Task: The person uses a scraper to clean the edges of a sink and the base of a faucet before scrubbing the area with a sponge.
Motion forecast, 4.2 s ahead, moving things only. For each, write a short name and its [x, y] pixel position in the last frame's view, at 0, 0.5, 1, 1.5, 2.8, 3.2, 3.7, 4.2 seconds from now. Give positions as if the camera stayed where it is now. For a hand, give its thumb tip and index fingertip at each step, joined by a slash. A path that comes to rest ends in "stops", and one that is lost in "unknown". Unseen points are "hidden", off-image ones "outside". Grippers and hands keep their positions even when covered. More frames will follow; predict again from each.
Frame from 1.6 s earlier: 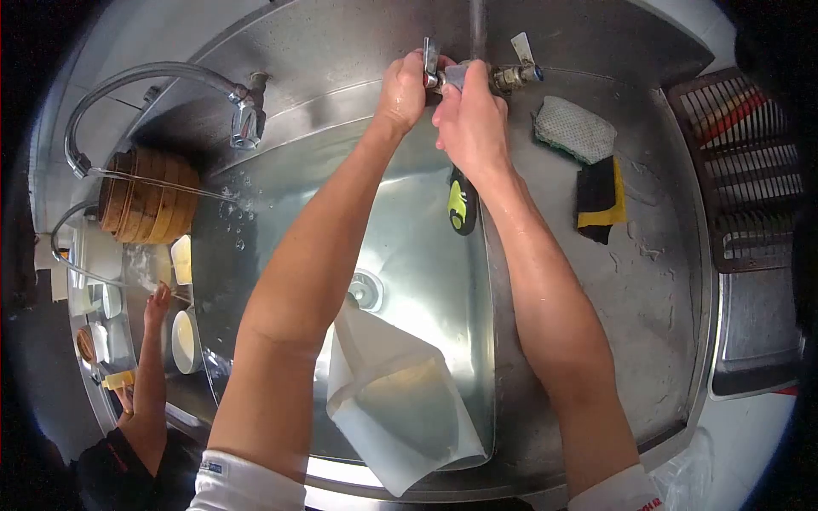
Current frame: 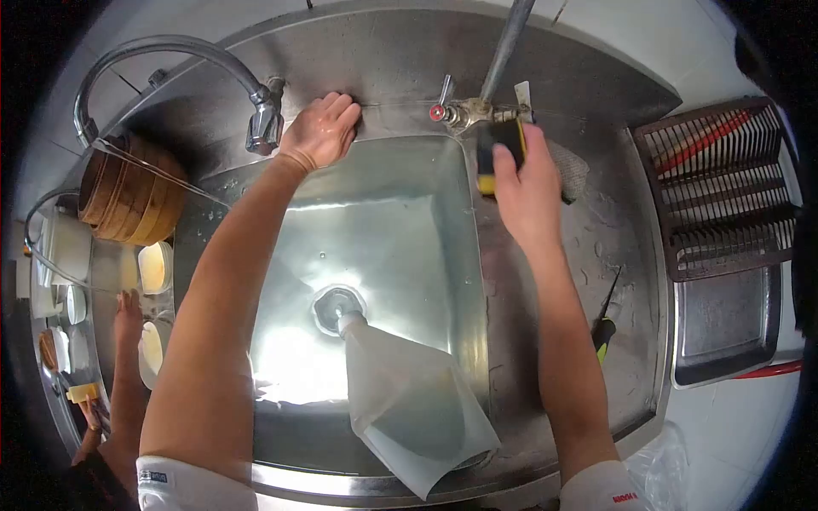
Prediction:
yellow and black sponge: [500, 155] hidden hidden hidden [476, 130] [474, 117] [471, 123] [475, 130]
left hand: [350, 129]/[351, 118] [312, 157]/[315, 143] unknown
right hand: [500, 149]/[515, 133] [466, 142]/[471, 136] unknown

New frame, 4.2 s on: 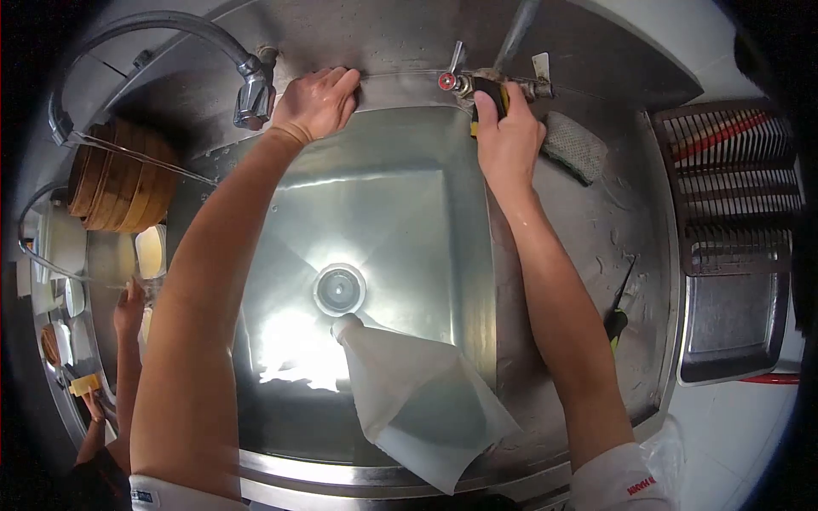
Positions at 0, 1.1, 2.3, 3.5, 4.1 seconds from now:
yellow and black sponge: [489, 102] [494, 86] [477, 94] [490, 89] [489, 103]

